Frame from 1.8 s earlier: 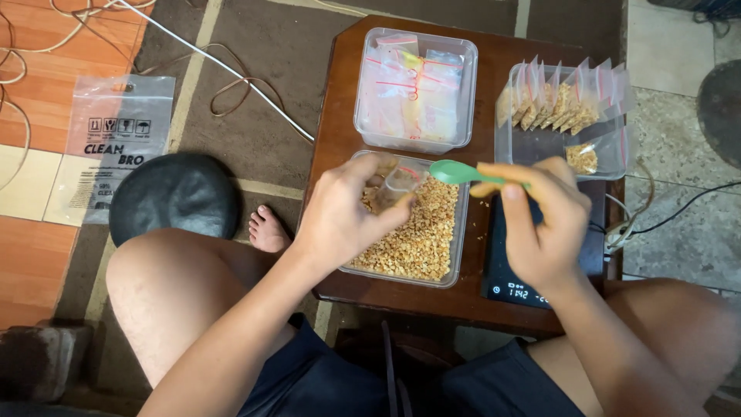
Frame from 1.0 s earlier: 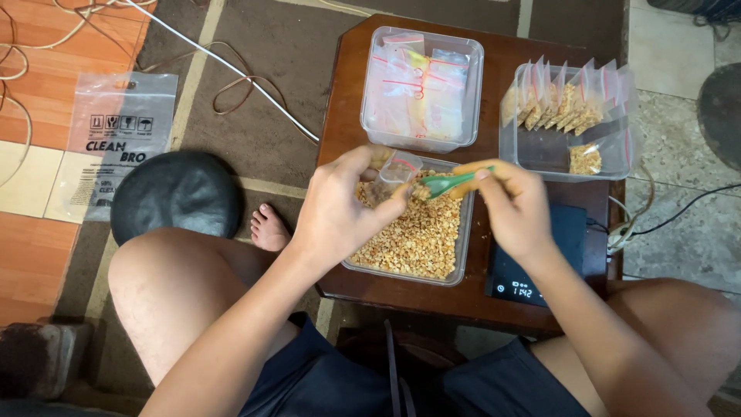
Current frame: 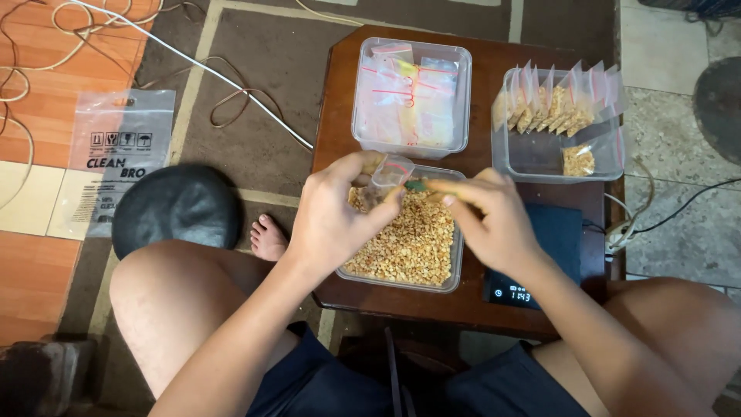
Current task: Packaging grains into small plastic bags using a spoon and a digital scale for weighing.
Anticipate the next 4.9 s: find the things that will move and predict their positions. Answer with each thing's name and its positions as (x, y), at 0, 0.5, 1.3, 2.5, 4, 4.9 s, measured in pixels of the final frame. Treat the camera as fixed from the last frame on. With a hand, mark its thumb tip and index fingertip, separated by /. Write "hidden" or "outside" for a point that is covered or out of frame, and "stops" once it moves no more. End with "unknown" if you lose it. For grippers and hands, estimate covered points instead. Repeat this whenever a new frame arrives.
green plastic spoon: (424, 185) (430, 205) (470, 172) (482, 169) (477, 166) (435, 198)
small clear zip bag of grains: (387, 181) (381, 182) (398, 199) (398, 195) (396, 195) (390, 188)
left hand: (405, 196)/(390, 163) (401, 198)/(391, 163) (409, 213)/(409, 183) (414, 211)/(403, 176) (417, 210)/(402, 174) (407, 199)/(392, 163)
right hand: (450, 199)/(433, 188) (450, 199)/(439, 196) (517, 166)/(487, 162) (525, 156)/(497, 156) (521, 160)/(490, 155) (449, 192)/(435, 187)

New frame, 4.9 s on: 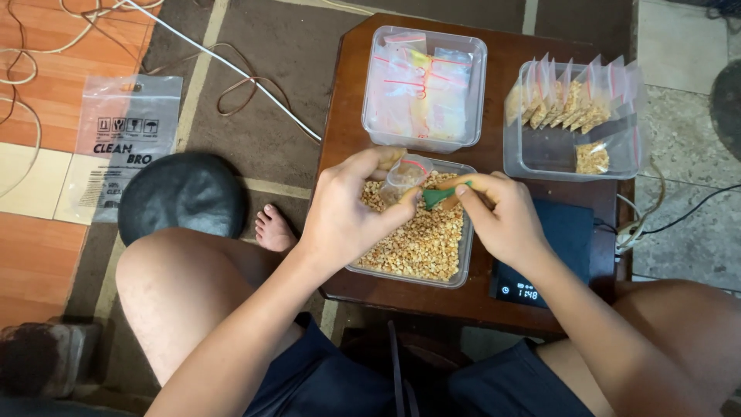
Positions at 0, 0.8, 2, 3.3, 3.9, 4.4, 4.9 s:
green plastic spoon: (445, 193) (454, 174) hidden hidden (431, 203) stops
small clear zip bag of grains: (401, 182) (407, 188) (436, 198) (429, 202) (411, 193) stops
left hand: (418, 194)/(404, 157) (427, 204)/(415, 165) (452, 239)/(430, 179) (432, 225)/(429, 203) (411, 206)/(410, 177) (407, 205)/(412, 180) (406, 200)/(410, 178)
right hand: (459, 187)/(445, 182) (486, 187)/(463, 169) (424, 217)/(437, 182) (451, 189)/(444, 182) (449, 188)/(445, 183) (445, 196)/(433, 192) (443, 196)/(430, 179)

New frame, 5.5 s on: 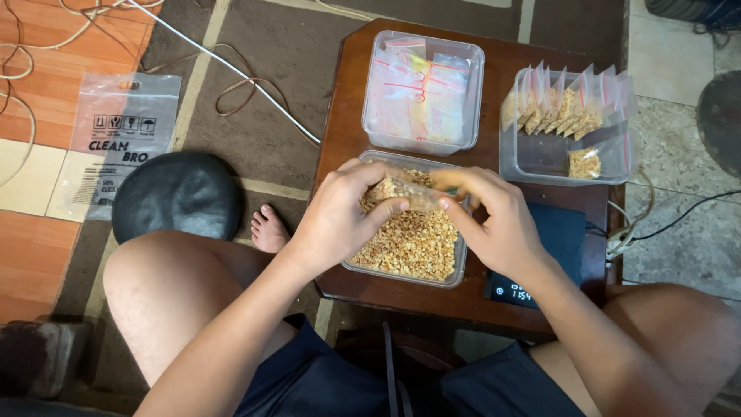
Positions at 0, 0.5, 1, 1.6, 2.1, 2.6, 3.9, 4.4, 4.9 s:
small clear zip bag of grains: (410, 195) (404, 205) (408, 205) (402, 201) (403, 199) (403, 202) (436, 209) (441, 210) (426, 197)
left hand: (406, 200)/(410, 179) (401, 216)/(406, 198) (396, 218)/(404, 196) (397, 211)/(405, 184) (395, 210)/(400, 182) (394, 212)/(400, 188) (459, 235)/(462, 204) (472, 236)/(467, 175) (455, 213)/(429, 152)
right hand: (443, 197)/(431, 185) (439, 200)/(431, 204) (435, 203)/(423, 200) (434, 201)/(424, 196) (432, 198)/(426, 177) (432, 198)/(423, 190) (462, 190)/(461, 186) (464, 194)/(464, 190) (454, 196)/(451, 188)

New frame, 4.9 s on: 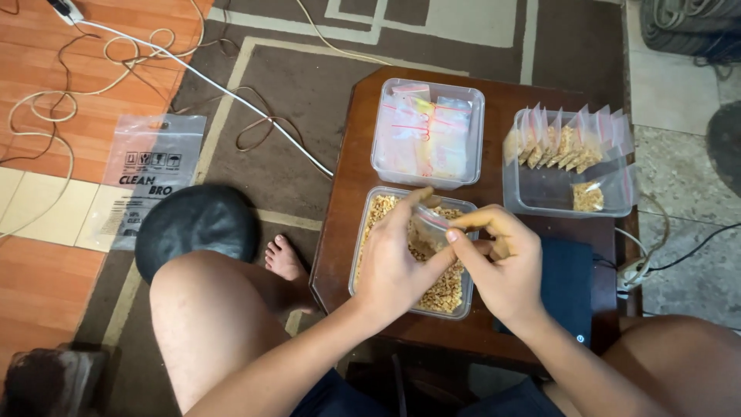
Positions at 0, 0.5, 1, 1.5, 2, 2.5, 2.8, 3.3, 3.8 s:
green plastic spoon: (449, 225) (449, 225) (449, 225) (442, 226) (448, 227) (475, 217) (487, 209) (457, 229) (449, 238)
small clear zip bag of grains: (428, 232) (431, 228) (402, 213) (389, 205) (394, 216) (404, 224) (414, 237) (417, 238) (408, 226)
left hand: (456, 247)/(430, 191) (459, 242)/(435, 198) (430, 228)/(416, 194) (413, 220)/(396, 182) (413, 220)/(407, 193) (430, 242)/(423, 208) (432, 254)/(425, 221) (434, 259)/(427, 225) (426, 245)/(413, 208)
right hand: (455, 231)/(452, 223) (450, 236)/(456, 217) (488, 217)/(508, 194) (450, 228)/(442, 223) (464, 213)/(455, 219) (497, 199)/(483, 206) (518, 189)/(499, 198) (481, 230)/(473, 228) (458, 229)/(450, 232)

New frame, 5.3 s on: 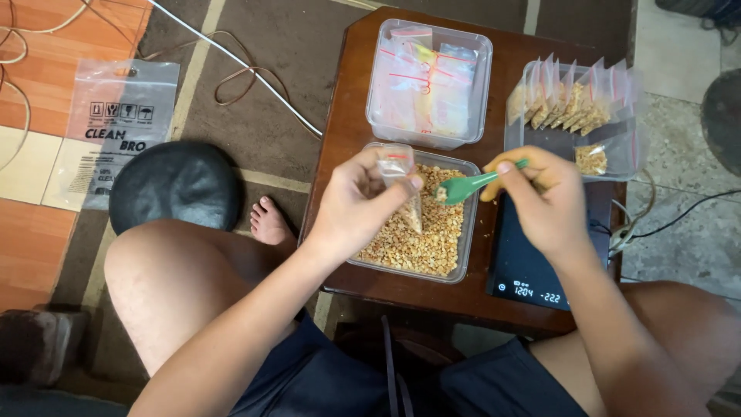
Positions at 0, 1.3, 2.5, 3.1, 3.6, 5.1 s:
green plastic spoon: (475, 182) hidden hidden (458, 185) stops
small clear zip bag of grains: (401, 183) (420, 182) (447, 196) (441, 214) (446, 215) (470, 176)
left hand: (417, 186)/(418, 161) (449, 202)/(431, 175) (451, 227)/(453, 202) (458, 230)/(460, 216) (459, 236)/(458, 215) (458, 168)/(448, 182)
right hand: (500, 166)/(484, 172) (427, 232)/(447, 177) (449, 207)/(443, 201) (460, 204)/(451, 201) (463, 204)/(454, 201) (708, 116)/(693, 114)

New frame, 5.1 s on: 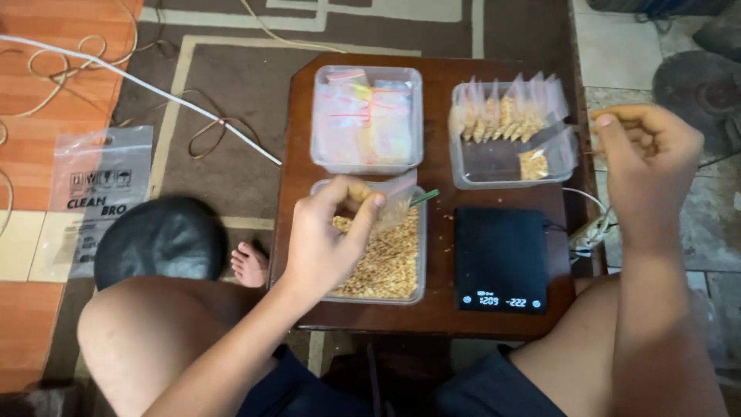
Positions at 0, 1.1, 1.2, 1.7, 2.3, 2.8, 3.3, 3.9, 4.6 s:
small clear zip bag of grains: (391, 203) (565, 143) (567, 148) (557, 156) (544, 160) (544, 159) (545, 162) (528, 165) (516, 163)
small clear zip bag of grains: (541, 161) (572, 150) (574, 151) (573, 149) (565, 150) (567, 149) (565, 152) (558, 160) (560, 158)
left hand: (378, 197)/(373, 211) (579, 156)/(543, 154) (584, 149)/(547, 155) (576, 158)/(542, 153) (547, 161)/(524, 155) (538, 166)/(524, 161) (542, 162)/(538, 157) (487, 160)/(500, 152) (487, 157)/(503, 151)
right hand: (605, 115)/(594, 115) (576, 145)/(578, 142) (580, 145)/(581, 141) (581, 149)/(581, 150) (573, 142)/(573, 140) (573, 138)/(572, 132) (573, 138)/(570, 144) (623, 134)/(621, 138) (588, 144)/(591, 140)

